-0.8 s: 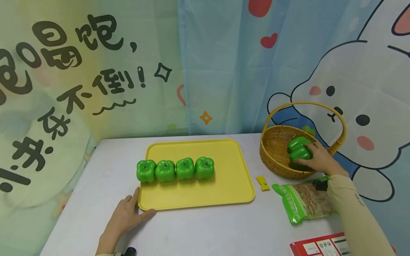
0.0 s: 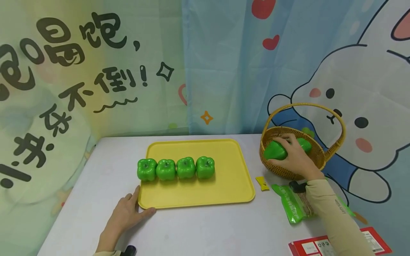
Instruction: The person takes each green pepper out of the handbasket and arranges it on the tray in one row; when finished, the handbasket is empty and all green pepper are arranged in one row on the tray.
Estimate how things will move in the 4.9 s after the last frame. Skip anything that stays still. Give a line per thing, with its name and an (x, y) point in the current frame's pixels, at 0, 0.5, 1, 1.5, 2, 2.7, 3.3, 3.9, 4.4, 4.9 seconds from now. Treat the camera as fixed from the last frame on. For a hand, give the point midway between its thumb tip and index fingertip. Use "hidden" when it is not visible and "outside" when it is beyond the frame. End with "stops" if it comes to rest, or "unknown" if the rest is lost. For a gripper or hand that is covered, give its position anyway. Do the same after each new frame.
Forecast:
green bell pepper: (276, 151) (246, 160) (230, 167) (225, 167) stops
right hand: (274, 150) (245, 159) (229, 166) (224, 166) (225, 167) (222, 166) (222, 165) (226, 165) (246, 160) (281, 144)

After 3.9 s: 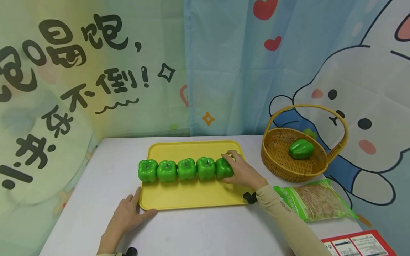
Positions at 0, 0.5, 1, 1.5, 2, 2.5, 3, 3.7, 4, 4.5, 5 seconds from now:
green bell pepper: (301, 149) (301, 149) (301, 149) (301, 150) (299, 150) (299, 149) (298, 149) (297, 149) (298, 145) (295, 143) (282, 146)
right hand: (227, 167) (248, 161) (283, 145) (298, 140) (299, 142) (299, 145) (299, 146) (299, 146) (299, 143) (296, 140) (283, 144)

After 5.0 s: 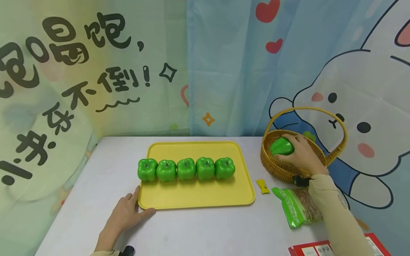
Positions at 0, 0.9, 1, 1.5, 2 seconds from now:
green bell pepper: (283, 147) (254, 162) (251, 163) (244, 167) (242, 168)
right hand: (282, 146) (253, 161) (249, 162) (242, 166) (239, 167)

